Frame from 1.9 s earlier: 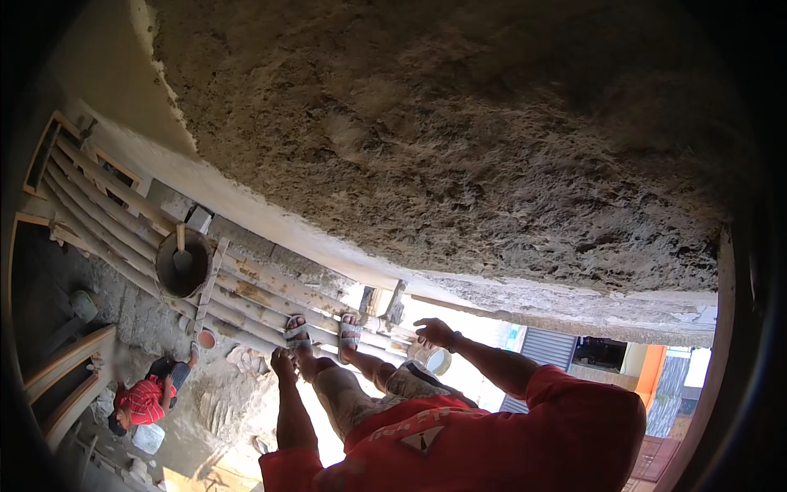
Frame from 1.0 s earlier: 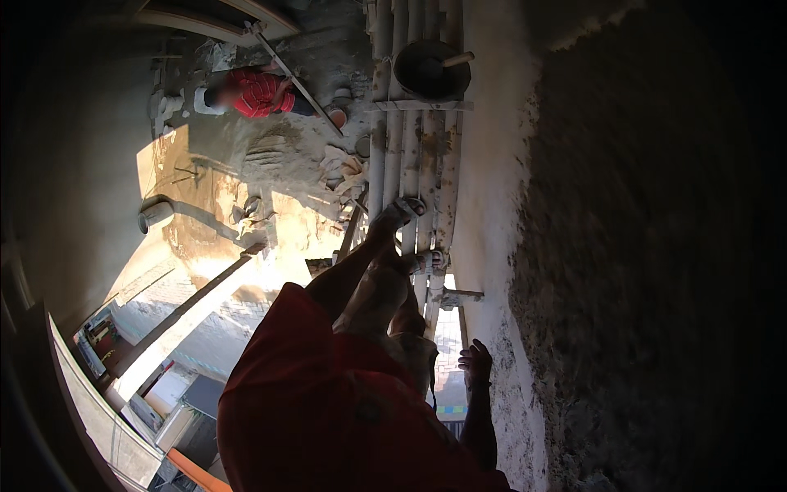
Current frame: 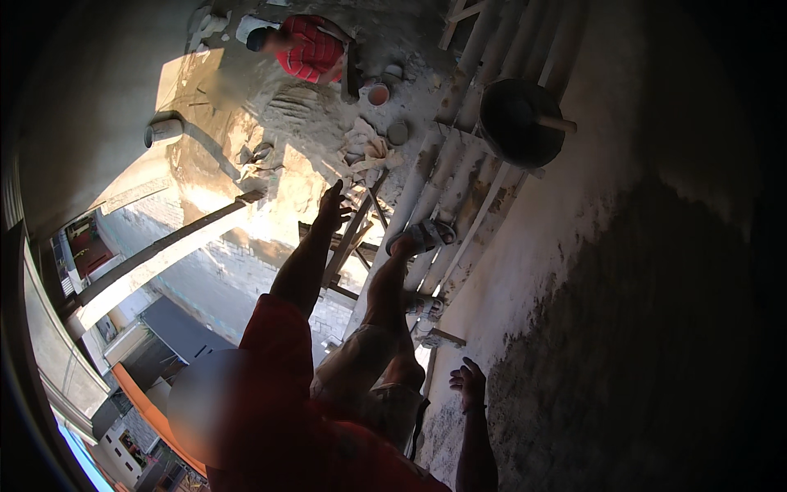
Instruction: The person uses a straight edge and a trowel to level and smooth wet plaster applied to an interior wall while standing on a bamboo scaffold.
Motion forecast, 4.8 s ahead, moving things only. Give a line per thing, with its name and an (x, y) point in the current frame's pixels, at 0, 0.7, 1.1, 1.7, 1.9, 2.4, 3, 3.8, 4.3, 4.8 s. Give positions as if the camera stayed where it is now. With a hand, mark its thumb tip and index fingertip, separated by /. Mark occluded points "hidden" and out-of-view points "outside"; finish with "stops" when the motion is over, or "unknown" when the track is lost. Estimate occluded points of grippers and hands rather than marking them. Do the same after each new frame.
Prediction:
long grey straight edge: (350, 71) (349, 103) (325, 150) (413, 197) (453, 183) (493, 222) (517, 292) (522, 260) (540, 255) (542, 261)
left hand: (340, 181)/(337, 187) (339, 123)/(366, 129) (308, 187)/(333, 191) (412, 342)/(397, 294) (414, 303)/(414, 269) (502, 114)/(552, 144) (548, 296)/(552, 294) (546, 239)/(544, 234) (564, 224)/(562, 218) (576, 218)/(576, 215)
right hand: (464, 369)/(464, 359) (473, 344)/(473, 335) (421, 235)/(424, 228) (397, 226)/(407, 202) (442, 258)/(459, 208) (448, 409)/(462, 370) (435, 419)/(423, 400) (473, 356)/(476, 344) (493, 332)/(496, 326) (502, 329)/(505, 322)

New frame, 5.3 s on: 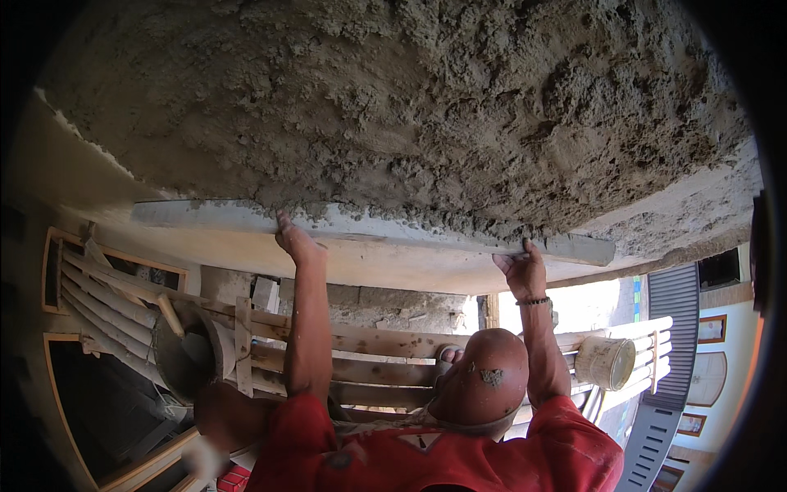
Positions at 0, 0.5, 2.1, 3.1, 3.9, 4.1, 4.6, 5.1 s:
long grey straight edge: (371, 229) (382, 232) (389, 191) (378, 242) (294, 291) (238, 317) (142, 419) outside
left hand: (281, 214)/(283, 218) (250, 215)/(257, 208) (352, 175)/(349, 181) (354, 241)/(347, 241) (230, 288)/(241, 287) (194, 325)/(190, 318) (130, 427)/(117, 409) unknown
right hand: (531, 241)/(518, 239) (491, 245)/(475, 242) (632, 232)/(620, 228) (606, 276)/(592, 274) (580, 294)/(548, 301) (582, 305)/(545, 318) (526, 419)/(488, 428) outside

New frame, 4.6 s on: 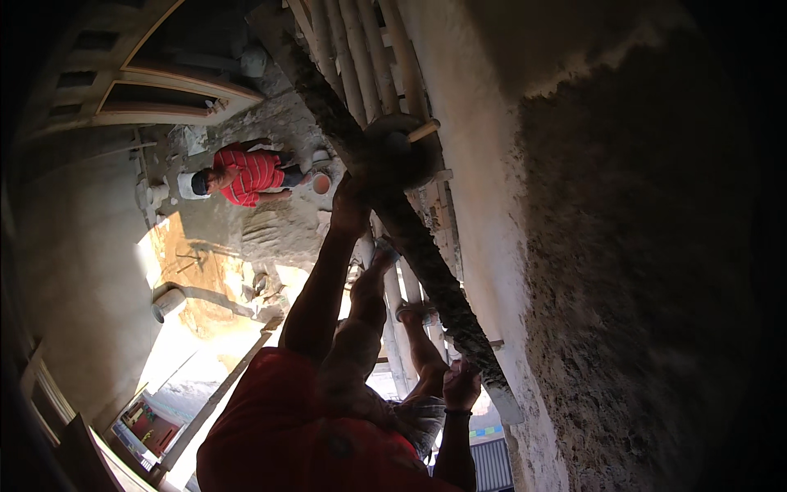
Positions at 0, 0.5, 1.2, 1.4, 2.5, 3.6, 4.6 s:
long grey straight edge: (384, 197) (290, 216) (217, 243) (203, 256) (153, 265) (97, 366) (454, 217)
left hand: (370, 189)/(372, 169) (239, 176)/(235, 160) (133, 270)/(126, 262) (132, 296)/(125, 286) (221, 253)/(195, 230) unknown
right hand: (479, 374)/(473, 364) (430, 338)/(417, 323) (341, 223)/(323, 224) (330, 207)/(312, 214) (429, 237)/(419, 242) (416, 249)/(382, 255) (486, 375)/(487, 364)

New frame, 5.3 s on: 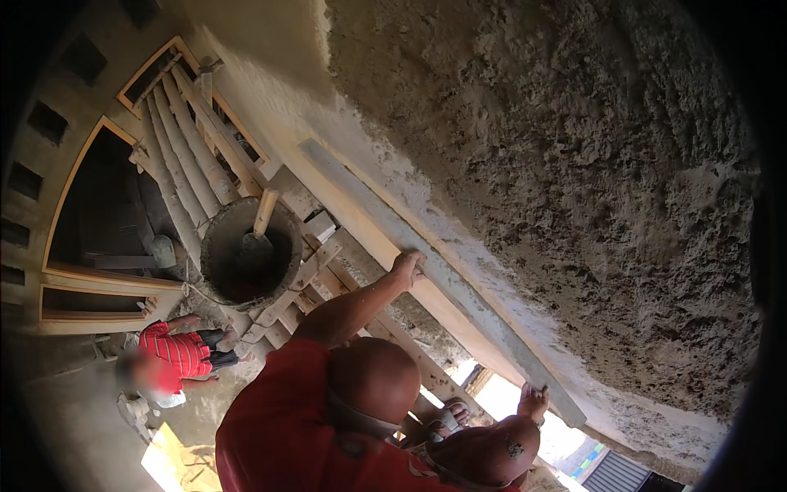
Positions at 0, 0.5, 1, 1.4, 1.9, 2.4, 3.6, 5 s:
long grey straight edge: (437, 271) (445, 218) (445, 190) (491, 254) (537, 284) (519, 254) (502, 208) (565, 262)
left hand: (424, 252)/(424, 254) (435, 214)/(432, 213) (401, 133)/(399, 135) (418, 174)/(422, 175) (397, 135)/(402, 140) (452, 175)/(455, 176) (437, 125)/(434, 129) (480, 150)/(467, 146)
right hand: (548, 390)/(545, 385) (570, 373)/(565, 364) (579, 364)/(573, 352) (580, 380)/(572, 371) (598, 380)/(588, 370) (615, 401)/(620, 395) (626, 396)/(621, 378) (645, 414)/(643, 401)

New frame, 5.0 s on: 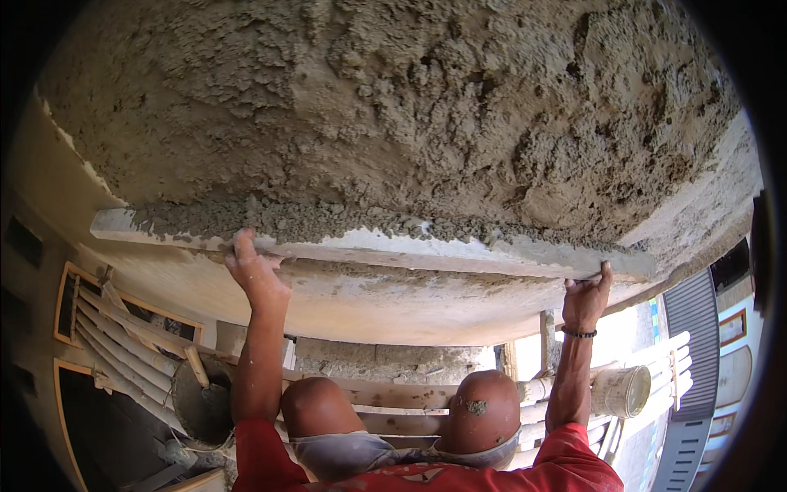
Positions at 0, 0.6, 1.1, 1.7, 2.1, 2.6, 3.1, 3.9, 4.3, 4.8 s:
long grey straight edge: (363, 245) (410, 255) (444, 238) (419, 243) (447, 219) (339, 208) (326, 225) (336, 221) (350, 196) (389, 119)
left hand: (246, 231)/(246, 233) (196, 244)/(206, 243) (229, 222)/(239, 212) (200, 234)/(208, 224) (203, 210)/(218, 199) (244, 197)/(252, 198) (183, 217)/(192, 213) (171, 227)/(188, 232) (190, 196)/(199, 199) (210, 84)/(215, 114)
right hand: (609, 263)/(596, 256) (545, 274)/(532, 283) (636, 256)/(621, 245) (583, 257)/(563, 253) (648, 241)/(631, 232) (658, 240)/(660, 226) (581, 237)/(564, 228) (613, 230)/(606, 230) (680, 208)/(666, 203) (731, 188)/(724, 184)

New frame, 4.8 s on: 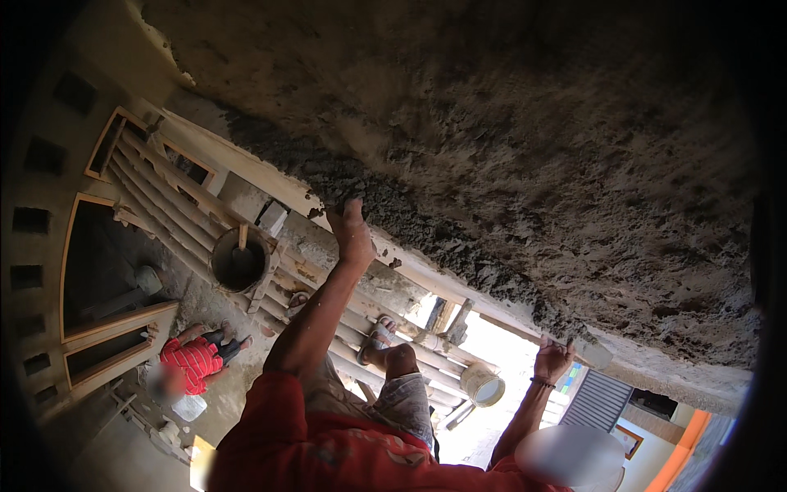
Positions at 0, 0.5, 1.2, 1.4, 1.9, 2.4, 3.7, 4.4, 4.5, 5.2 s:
long grey straight edge: (406, 234) (389, 226) (267, 232) (247, 228) (155, 241) (95, 321) (77, 353) (38, 384) (63, 388) (244, 239)
left hand: (353, 200)/(346, 189) (360, 207)/(347, 189) (212, 213)/(208, 198) (189, 211)/(189, 201) (108, 229)/(111, 216) (47, 339)/(48, 321) (113, 340)/(98, 333) unknown
right hand: (572, 342)/(568, 336) (579, 351)/(574, 342) (495, 350)/(481, 337) (474, 340)/(458, 326) (377, 317)/(366, 310) (252, 291)/(240, 287) (312, 280)/(313, 282) (273, 297)/(265, 322) (282, 299)/(268, 317) (458, 336)/(449, 330)

